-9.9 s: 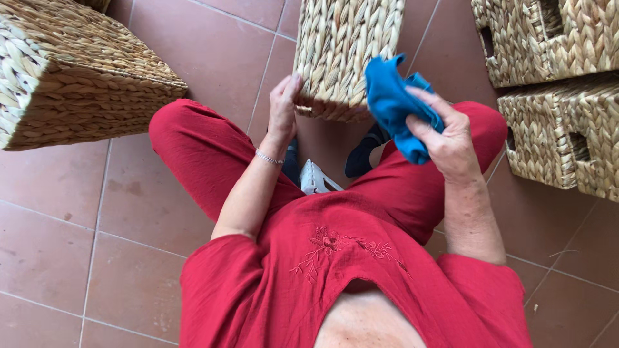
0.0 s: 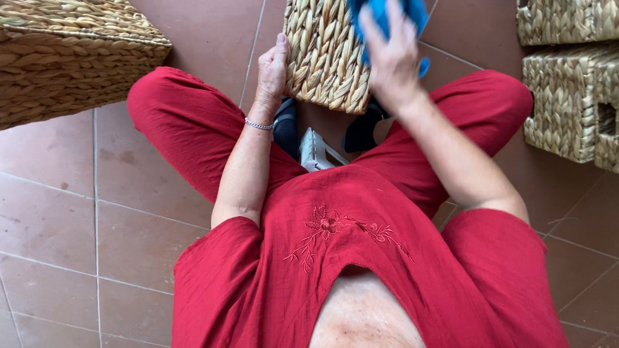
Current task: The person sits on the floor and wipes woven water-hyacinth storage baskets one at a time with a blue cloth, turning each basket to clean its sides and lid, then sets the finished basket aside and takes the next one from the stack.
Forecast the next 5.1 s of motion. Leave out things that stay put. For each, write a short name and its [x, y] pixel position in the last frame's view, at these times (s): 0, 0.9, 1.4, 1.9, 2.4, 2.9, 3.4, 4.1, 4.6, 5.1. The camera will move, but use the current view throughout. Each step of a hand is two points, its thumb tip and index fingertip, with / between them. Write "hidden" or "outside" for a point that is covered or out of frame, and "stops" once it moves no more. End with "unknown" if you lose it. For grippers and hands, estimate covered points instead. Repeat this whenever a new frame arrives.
woven water-hyacinth basket: [331, 43] [338, 10] outside outside outside outside outside outside outside outside
blue cloth: [389, 21] [372, 27] [363, 31] outside outside outside outside outside outside outside
left hand: [282, 31]/[303, 44] [285, 41]/[301, 51] [294, 39]/[299, 43] outside outside outside outside outside outside outside

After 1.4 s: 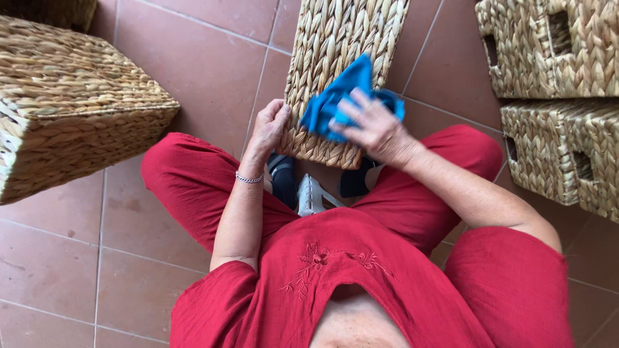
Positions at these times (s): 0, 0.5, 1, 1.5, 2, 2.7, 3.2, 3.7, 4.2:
woven water-hyacinth basket: [343, 72] [333, 50] [352, 27] [335, 36] [337, 13] [338, 10] [327, 31] [341, 12] [332, 28]
blue cloth: [348, 104] [406, 18] [430, 20] [420, 80] [333, 32] [330, 82] outside [326, 57] outside
left hand: [289, 106]/[294, 107] outside outside [286, 76]/[294, 63] [277, 56]/[294, 53] [269, 50]/[295, 52] [264, 58]/[284, 47] [262, 53]/[295, 46] [261, 55]/[290, 42]
right hand: [356, 125]/[335, 117] [406, 4]/outside [435, 21]/outside [425, 85]/[431, 63] [324, 81]/[305, 45] [327, 128]/[309, 98] outside [322, 89]/[305, 54] [311, 3]/outside

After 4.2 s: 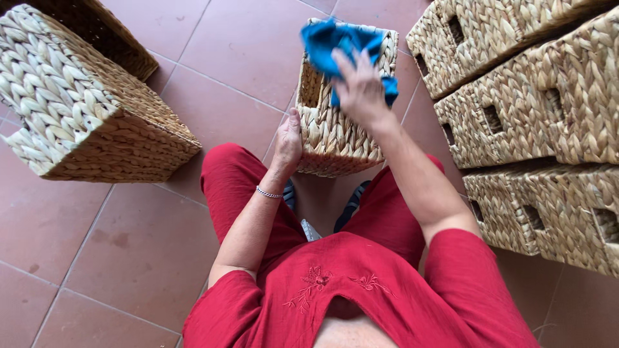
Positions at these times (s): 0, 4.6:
blue cloth: [346, 55] [380, 67]
right hand: [334, 80]/[334, 51] [345, 60]/[344, 50]

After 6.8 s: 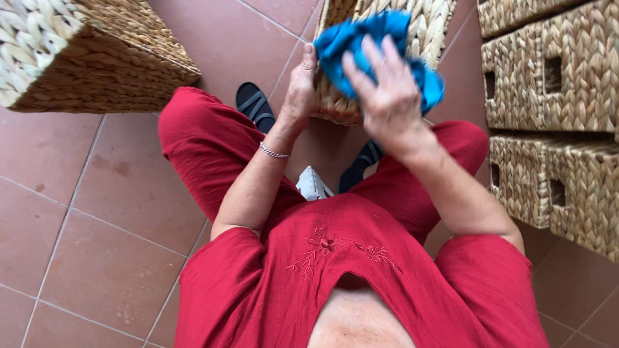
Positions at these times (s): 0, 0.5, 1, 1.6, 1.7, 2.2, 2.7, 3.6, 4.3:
woven water-hyacinth basket: [382, 43] [376, 62] [361, 75] [345, 122] [344, 122] [340, 122] [344, 111] [369, 24] [372, 25]
blue cloth: [375, 58] [391, 61] [405, 64] [377, 123] [377, 124] [376, 125] [360, 152] [419, 84] [341, 73]
left hand: [306, 49]/[337, 54] [311, 58]/[333, 56] [301, 75]/[320, 73] [304, 135]/[296, 93] [301, 138]/[296, 94] [295, 133]/[296, 95] [275, 49]/[295, 60] [303, 30]/[314, 32] [295, 64]/[298, 76]

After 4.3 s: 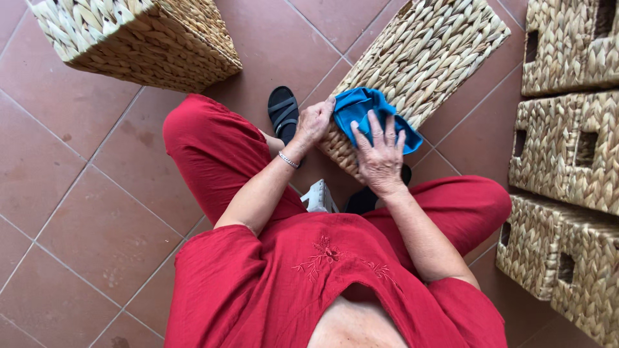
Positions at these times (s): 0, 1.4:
blue cloth: [374, 118] [460, 16]
right hand: [357, 143]/[352, 121] [433, 36]/outside

